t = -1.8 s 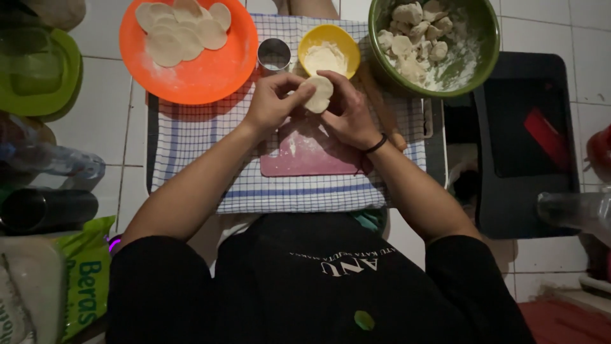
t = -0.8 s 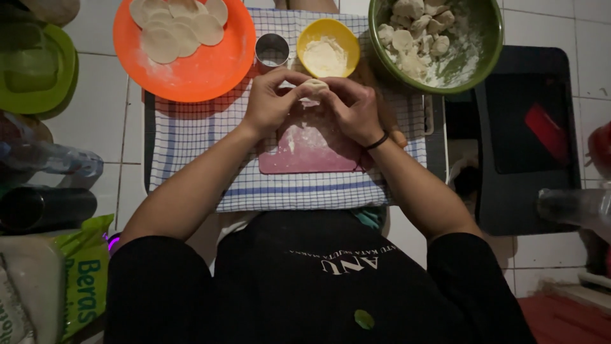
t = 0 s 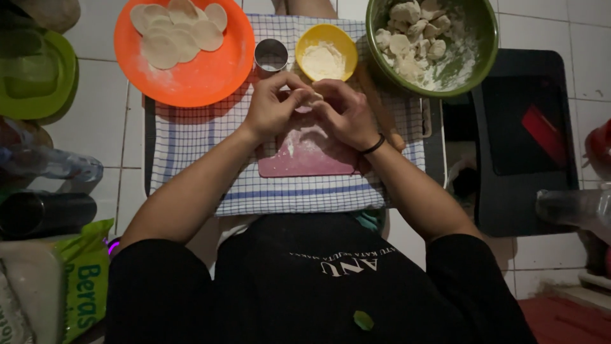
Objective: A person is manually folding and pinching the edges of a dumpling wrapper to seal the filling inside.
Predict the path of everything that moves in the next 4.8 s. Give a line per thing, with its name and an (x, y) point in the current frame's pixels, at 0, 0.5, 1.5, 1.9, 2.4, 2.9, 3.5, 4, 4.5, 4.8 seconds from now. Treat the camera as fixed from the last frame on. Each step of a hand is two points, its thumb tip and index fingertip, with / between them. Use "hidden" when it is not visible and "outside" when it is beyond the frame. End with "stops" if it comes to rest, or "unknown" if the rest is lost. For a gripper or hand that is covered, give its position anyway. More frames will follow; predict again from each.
left hand: (307, 89)/(307, 84) (317, 95)/(312, 89) (320, 103)/(316, 98) (313, 97)/(311, 98) (312, 99)/(317, 98) (317, 101)/(314, 103) (312, 99)/(315, 94) (318, 114)/(317, 107) (313, 94)/(314, 94) (314, 100)/(312, 96)
right hand: (310, 103)/(311, 87) (321, 99)/(322, 97) (329, 95)/(316, 84) (327, 96)/(314, 75) (314, 105)/(307, 77) (311, 111)/(306, 81) (307, 113)/(306, 91) (312, 124)/(327, 132) (310, 118)/(324, 130) (306, 121)/(324, 131)

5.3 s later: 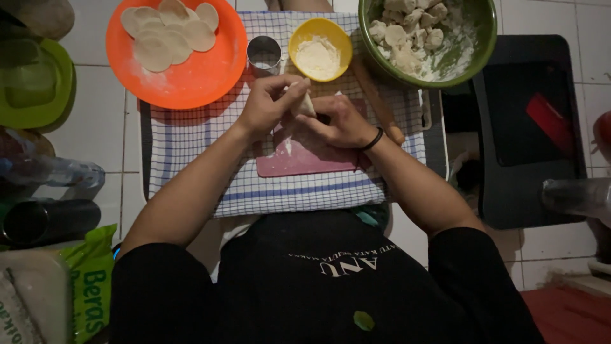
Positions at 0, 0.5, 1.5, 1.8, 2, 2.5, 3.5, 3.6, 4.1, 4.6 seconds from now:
round white dough wrapper: (304, 100) (306, 95) (310, 104) (319, 104) (319, 104) (313, 101) (311, 87) (311, 86) (307, 92) (312, 96)
left hand: (305, 82)/(310, 84) (315, 104)/(313, 88) (313, 91)/(310, 77) (316, 105)/(325, 92) (319, 103)/(323, 104) (317, 108)/(324, 91) (305, 98)/(307, 76) (304, 99)/(308, 76) (308, 100)/(310, 88) (308, 91)/(312, 88)
right hand: (298, 119)/(317, 128) (307, 113)/(322, 125) (304, 115)/(319, 127) (313, 111)/(317, 121) (314, 113)/(319, 122) (313, 114)/(312, 119) (315, 101)/(323, 78) (316, 98)/(324, 78) (311, 101)/(313, 98) (303, 110)/(306, 109)

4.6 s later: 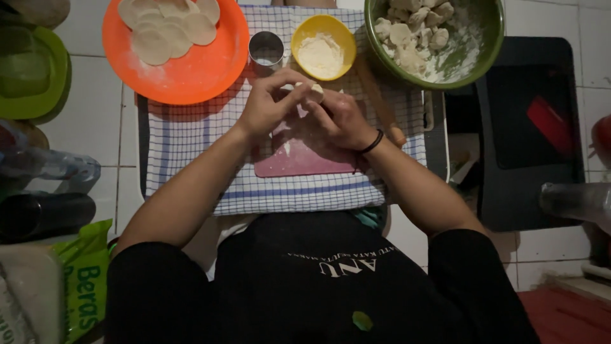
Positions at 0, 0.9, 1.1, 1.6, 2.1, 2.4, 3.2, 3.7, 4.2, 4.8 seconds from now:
round white dough wrapper: (314, 92) (310, 94) (309, 94) (308, 92) (313, 102) (316, 108) (311, 92) (315, 95) (314, 92) (313, 89)
left hand: (310, 87)/(314, 83) (307, 82)/(312, 74) (306, 82)/(308, 77) (306, 89)/(307, 105) (307, 91)/(306, 113) (312, 94)/(313, 111) (307, 87)/(308, 74) (313, 92)/(314, 83) (309, 85)/(310, 68) (307, 81)/(312, 70)
right hand: (305, 105)/(307, 104) (310, 107)/(323, 123) (303, 107)/(317, 118) (318, 99)/(321, 117) (326, 93)/(330, 116) (331, 92)/(334, 116) (304, 103)/(317, 107) (310, 102)/(323, 115) stops

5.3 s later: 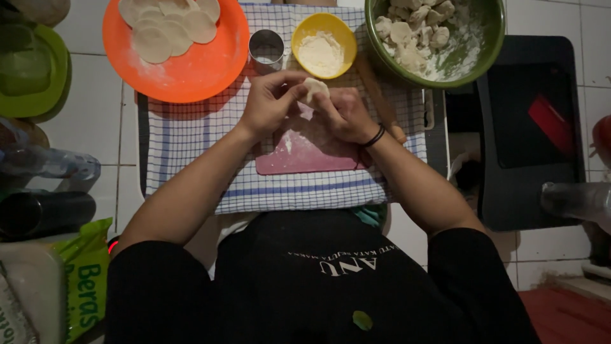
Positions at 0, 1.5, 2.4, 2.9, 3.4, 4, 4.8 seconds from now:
left hand: (307, 86)/(310, 75) (308, 84)/(313, 70) (312, 97)/(309, 93) (313, 88)/(313, 86) (315, 91)/(308, 86) (312, 90)/(306, 86) (306, 81)/(304, 78)
right hand: (317, 95)/(330, 119) (313, 96)/(322, 115) (308, 108)/(323, 115) (308, 104)/(320, 115) (300, 115)/(313, 115) (303, 118)/(314, 116) (308, 105)/(321, 117)

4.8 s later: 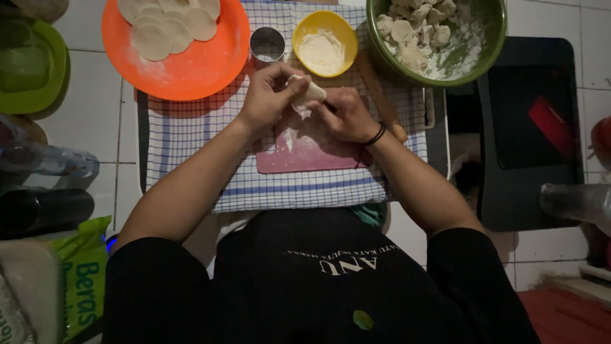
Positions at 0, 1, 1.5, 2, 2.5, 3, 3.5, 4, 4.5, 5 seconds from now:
left hand: (307, 79)/(305, 76) (316, 92)/(313, 84) (310, 82)/(311, 68) (314, 95)/(319, 80) (315, 93)/(315, 76) (310, 81)/(311, 75) (316, 88)/(323, 76) (312, 92)/(312, 82) (305, 84)/(306, 81) (303, 86)/(302, 88)
right hand: (309, 104)/(322, 116) (306, 105)/(322, 117) (308, 108)/(325, 115) (314, 108)/(317, 113) (315, 107)/(316, 108) (302, 106)/(322, 114) (308, 105)/(327, 116) (313, 100)/(329, 113) (307, 110)/(306, 106) (309, 112)/(306, 107)

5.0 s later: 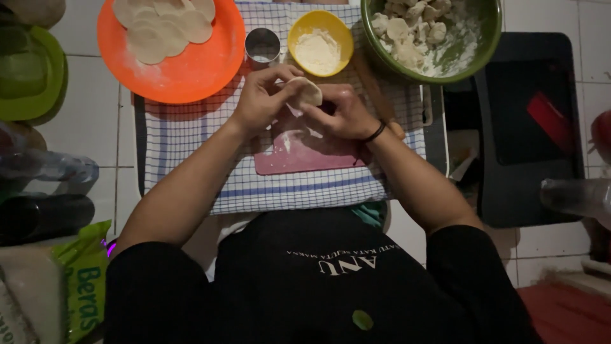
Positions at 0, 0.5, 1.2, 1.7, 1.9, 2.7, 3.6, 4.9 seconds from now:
round white dough wrapper: (305, 93) (308, 95) (310, 97) (307, 106) (303, 106) (299, 96) (308, 91) (308, 97)
left hand: (300, 86)/(298, 88) (308, 85)/(311, 77) (310, 87)/(311, 80) (310, 90)/(313, 85) (304, 80)/(305, 84) (303, 80)/(303, 74) (303, 88)/(299, 88) (302, 80)/(299, 87)
right hand: (306, 112)/(303, 107) (302, 111)/(315, 118) (304, 109)/(315, 117) (310, 94)/(323, 116) (305, 99)/(321, 117) (299, 111)/(318, 121) (309, 106)/(303, 94) (296, 110)/(316, 112)

